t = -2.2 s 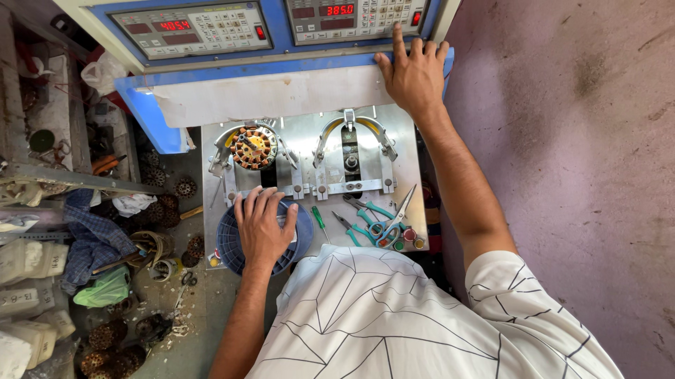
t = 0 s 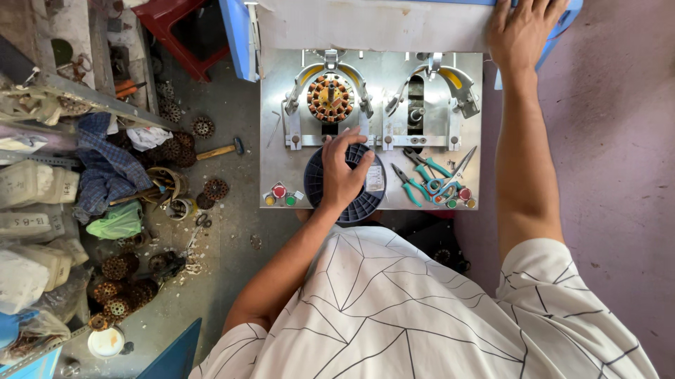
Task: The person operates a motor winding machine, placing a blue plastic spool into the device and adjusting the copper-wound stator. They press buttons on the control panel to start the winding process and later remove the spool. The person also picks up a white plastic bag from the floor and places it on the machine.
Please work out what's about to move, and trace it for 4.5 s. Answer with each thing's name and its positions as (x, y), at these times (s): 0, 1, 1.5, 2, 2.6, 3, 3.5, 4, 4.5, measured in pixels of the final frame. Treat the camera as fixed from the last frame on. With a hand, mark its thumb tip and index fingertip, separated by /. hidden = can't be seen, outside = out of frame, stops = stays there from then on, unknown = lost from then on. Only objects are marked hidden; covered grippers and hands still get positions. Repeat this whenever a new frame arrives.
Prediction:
left hand: (371, 154)/(362, 141) (281, 181)/(265, 169) (283, 183)/(261, 165) (284, 183)/(262, 163) (284, 185)/(261, 163) (278, 190)/(262, 162) stops
right hand: (499, 11)/outside (470, 91)/(474, 81) (519, 1)/outside (507, 10)/outside (375, 151)/(382, 139) (358, 151)/(369, 157) (364, 148)/(378, 174) (365, 149)/(380, 174) (365, 151)/(374, 170)

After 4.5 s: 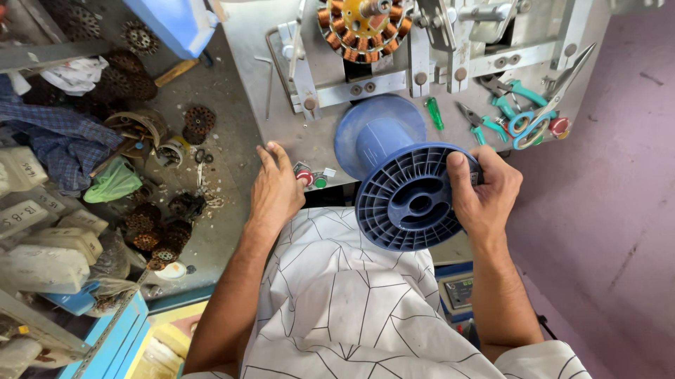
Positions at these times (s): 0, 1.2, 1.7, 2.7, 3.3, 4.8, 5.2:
blue plastic spool: (406, 181) (404, 177) (405, 173) (404, 192) stops
left hand: (305, 179)/(270, 141) (301, 178)/(269, 138) (299, 178)/(266, 137) (305, 178)/(264, 145) (317, 253)/(308, 257) (344, 247)/(348, 231) (330, 230)/(332, 212)
right hand: (452, 149)/(463, 169) (456, 148)/(459, 168) (458, 146)/(461, 168) (442, 154)/(446, 146) (312, 274)/(301, 270) (380, 240)/(379, 240) (376, 236)/(375, 236)

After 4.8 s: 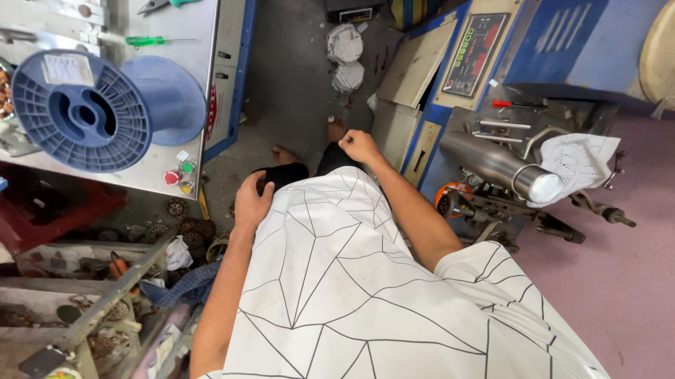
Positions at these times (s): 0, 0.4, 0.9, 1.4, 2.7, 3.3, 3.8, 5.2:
clear packet with white contents: (372, 102) (372, 102) (372, 102) (372, 102) (354, 114) stops
left hand: (271, 183)/(263, 171) (247, 185)/(238, 174) (263, 243)/(256, 238) (278, 198)/(275, 191) (324, 136)/(323, 134) (325, 138)/(324, 136) (325, 132)/(324, 131) (292, 86)/(291, 75)
right hand: (339, 142)/(344, 143) (338, 143)/(343, 144) (324, 156)/(331, 155) (338, 158)/(339, 157) (337, 132)/(346, 125) (361, 129)/(368, 115) (330, 119)/(336, 111) (250, 77)/(246, 70)

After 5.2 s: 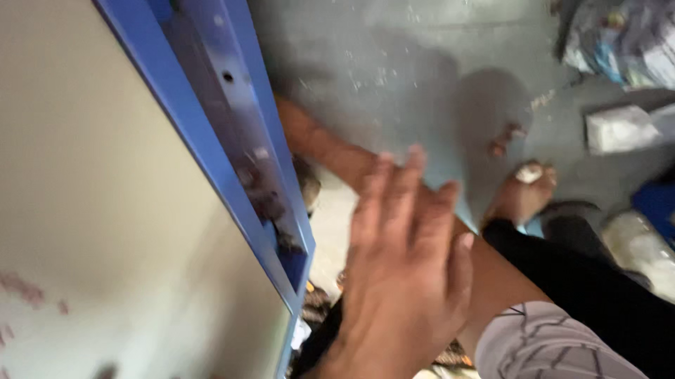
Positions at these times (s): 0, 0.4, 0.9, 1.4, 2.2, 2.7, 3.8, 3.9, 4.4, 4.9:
white plastic bag: hidden (378, 122) outside hidden hidden hidden hidden hidden hidden hidden
left hand: (464, 244)/(450, 186) (478, 260)/(476, 237) (408, 262)/(423, 250) outside unknown
right hand: (298, 84)/(283, 72) (434, 152)/(428, 135) outside unknown

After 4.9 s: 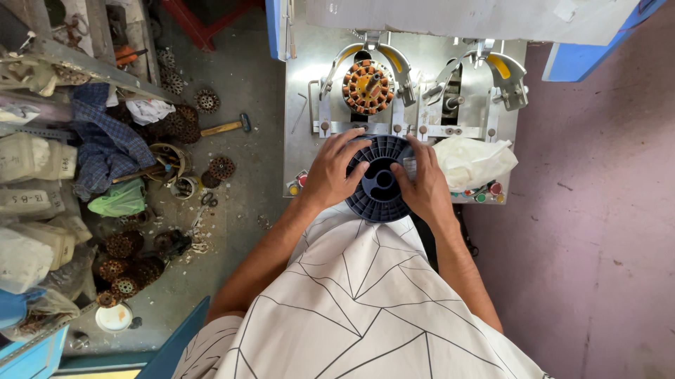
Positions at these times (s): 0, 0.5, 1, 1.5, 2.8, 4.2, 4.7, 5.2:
left hand: (366, 164)/(367, 143) (370, 154)/(371, 135) (370, 153)/(370, 137) (370, 152)/(371, 135) (369, 145)/(372, 134) (365, 154)/(368, 143) (360, 151)/(367, 139) (358, 146)/(364, 140)
right hand: (395, 165)/(410, 135) (388, 147)/(405, 129) (388, 146)/(405, 130) (388, 145)/(406, 129) (391, 152)/(411, 125) (381, 177)/(376, 169) (376, 174)/(371, 165) (374, 171)/(374, 161)

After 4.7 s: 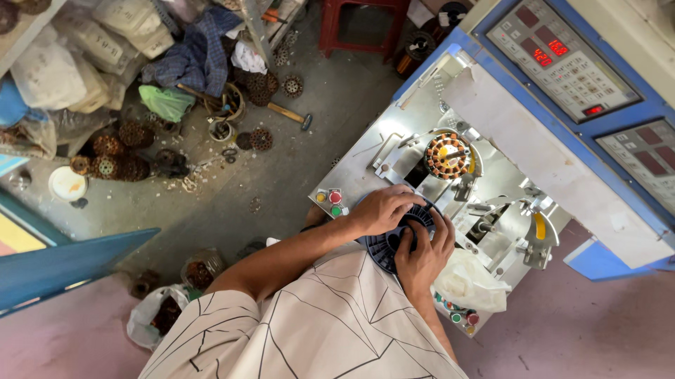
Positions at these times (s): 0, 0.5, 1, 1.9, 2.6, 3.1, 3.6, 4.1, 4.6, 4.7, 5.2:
blue plastic spool: (399, 232) (400, 227) (401, 223) (402, 222) (402, 222) (406, 221) (413, 225) (415, 228) (407, 233) (406, 232) (395, 222)
left hand: (409, 205)/(422, 201) (413, 200)/(421, 200) (415, 199)/(429, 192) (416, 201)/(427, 189) (416, 202)/(428, 191) (420, 202)/(428, 191) (421, 205)/(420, 195) (421, 205)/(415, 192) (399, 186)/(391, 184) (382, 175)/(380, 178) (354, 157)/(349, 147)
right hand: (410, 231)/(411, 221) (409, 227)/(415, 220) (409, 225)/(416, 218) (409, 225)/(415, 218) (409, 226)/(416, 220) (411, 226)/(419, 222) (416, 230)/(425, 226) (414, 235)/(424, 225) (402, 238)/(413, 226) (401, 237)/(413, 226) (405, 223)/(411, 219)

